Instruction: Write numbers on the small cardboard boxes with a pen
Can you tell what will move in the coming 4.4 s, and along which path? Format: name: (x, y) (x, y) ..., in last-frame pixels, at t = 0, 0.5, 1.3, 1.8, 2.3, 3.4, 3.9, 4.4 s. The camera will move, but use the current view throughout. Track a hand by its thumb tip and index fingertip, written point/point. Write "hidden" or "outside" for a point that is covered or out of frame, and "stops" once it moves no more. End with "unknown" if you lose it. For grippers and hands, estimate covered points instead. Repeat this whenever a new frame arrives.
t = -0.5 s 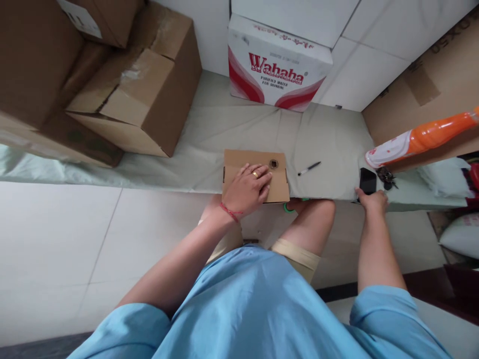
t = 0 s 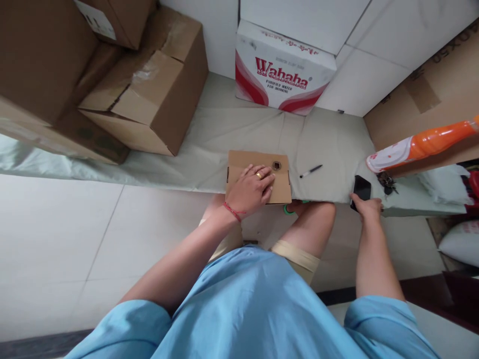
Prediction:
small flat brown cardboard box: (259, 176) (258, 176) (255, 175) (260, 176) (258, 176) (258, 179) (302, 207) (265, 194)
black smartphone: (345, 187) (308, 187) (281, 183) (334, 186) (364, 189) stops
left hand: (270, 187)/(276, 179) (262, 184)/(272, 175) (263, 183)/(273, 175) (263, 183)/(271, 175) (262, 183)/(271, 176) (221, 202)/(215, 206) (244, 228)/(242, 186) (236, 211)/(240, 197)

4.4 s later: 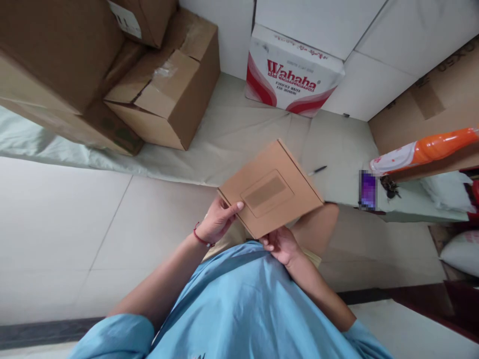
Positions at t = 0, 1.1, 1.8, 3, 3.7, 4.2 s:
small flat brown cardboard box: (271, 189) (209, 146) hidden (268, 186) (273, 185) (265, 202)
left hand: (244, 204)/(247, 192) (181, 174)/(175, 179) unknown
right hand: (268, 220)/(265, 227) (284, 215)/(284, 217) (277, 212)/(281, 219) (292, 206)/(291, 209) (295, 226)/(312, 201) (294, 224)/(295, 211)

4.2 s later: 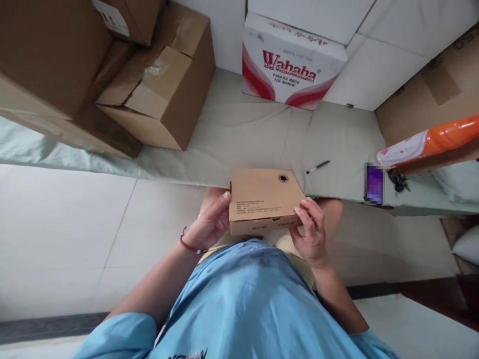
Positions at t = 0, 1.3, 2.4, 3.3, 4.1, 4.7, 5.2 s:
small flat brown cardboard box: (266, 200) (255, 194) hidden (268, 190) (266, 170) (265, 171) (264, 174)
black and white pen: (318, 167) (318, 167) (318, 167) (318, 167) (317, 168) (333, 150) (302, 141)
left hand: (231, 191)/(244, 196) (223, 215)/(231, 195) unknown
right hand: (296, 222)/(295, 210) (300, 240)/(303, 215) (305, 230)/(299, 220) (297, 206)/(296, 195) (324, 170)/(319, 163) (323, 140)/(328, 147) (286, 145)/(286, 144)

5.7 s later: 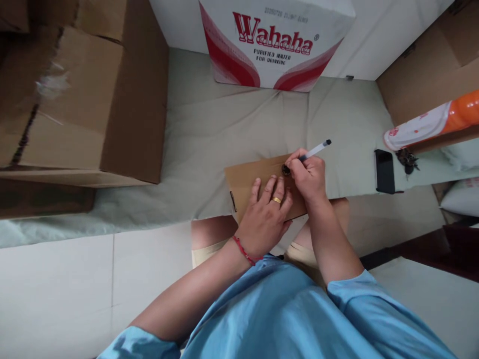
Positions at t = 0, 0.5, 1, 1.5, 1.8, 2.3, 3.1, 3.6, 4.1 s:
black and white pen: (309, 154) (306, 153) (312, 150) (314, 150) (310, 150) (315, 150) (300, 157) (305, 152) (341, 162)
right hand: (291, 160)/(288, 169) (290, 159)/(287, 169) (296, 154)/(293, 162) (298, 153)/(296, 161) (296, 154)/(294, 161) (302, 152)/(300, 162) (290, 162)/(288, 170) (297, 160)/(297, 171) (332, 153)/(326, 150)

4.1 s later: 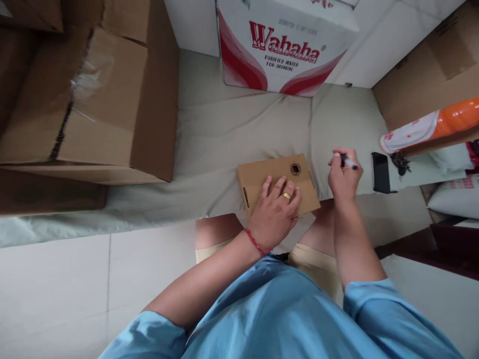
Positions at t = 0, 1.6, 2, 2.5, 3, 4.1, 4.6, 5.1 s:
small flat brown cardboard box: (278, 186) (277, 182) (273, 182) (269, 180) (273, 181) (275, 185) (280, 181) (285, 180)
black and white pen: (347, 163) (336, 165) stops
black smartphone: (381, 173) (371, 180) (331, 196) (310, 192) (325, 187) (372, 176) stops
left hand: (297, 215)/(299, 191) (295, 216)/(297, 194) (293, 214)/(294, 190) (290, 207)/(294, 183) (294, 213)/(292, 187) (258, 222)/(282, 210) (261, 222)/(261, 206) (283, 232)/(272, 214)
right hand: (336, 154)/(330, 152) (357, 179)/(375, 178) (317, 207)/(338, 196) (295, 204)/(321, 191) (308, 197)/(334, 185) (367, 198)/(371, 194) (338, 211)/(336, 210) (340, 225)/(316, 214)

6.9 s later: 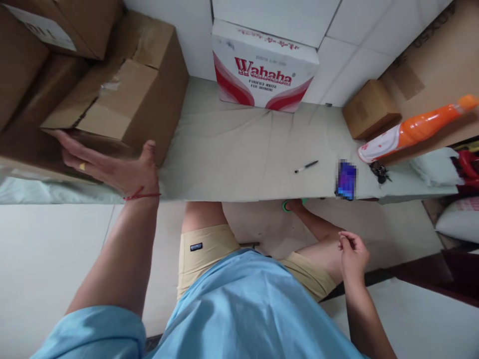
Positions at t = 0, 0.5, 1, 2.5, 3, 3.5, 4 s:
taped brown cardboard carton: (112, 115) (112, 115) (117, 117) (173, 151) (201, 170) (262, 209) (257, 218)
left hand: (162, 145)/(61, 131) (165, 156)/(59, 135) (164, 157)/(85, 151) (168, 186)/(141, 166) (172, 198)/(177, 182) unknown
right hand: (340, 233)/(341, 233) (325, 230)/(324, 228) (319, 232)/(317, 230) (299, 237)/(299, 235) (296, 230)/(297, 228) (303, 216)/(294, 210) (301, 228)/(294, 214)

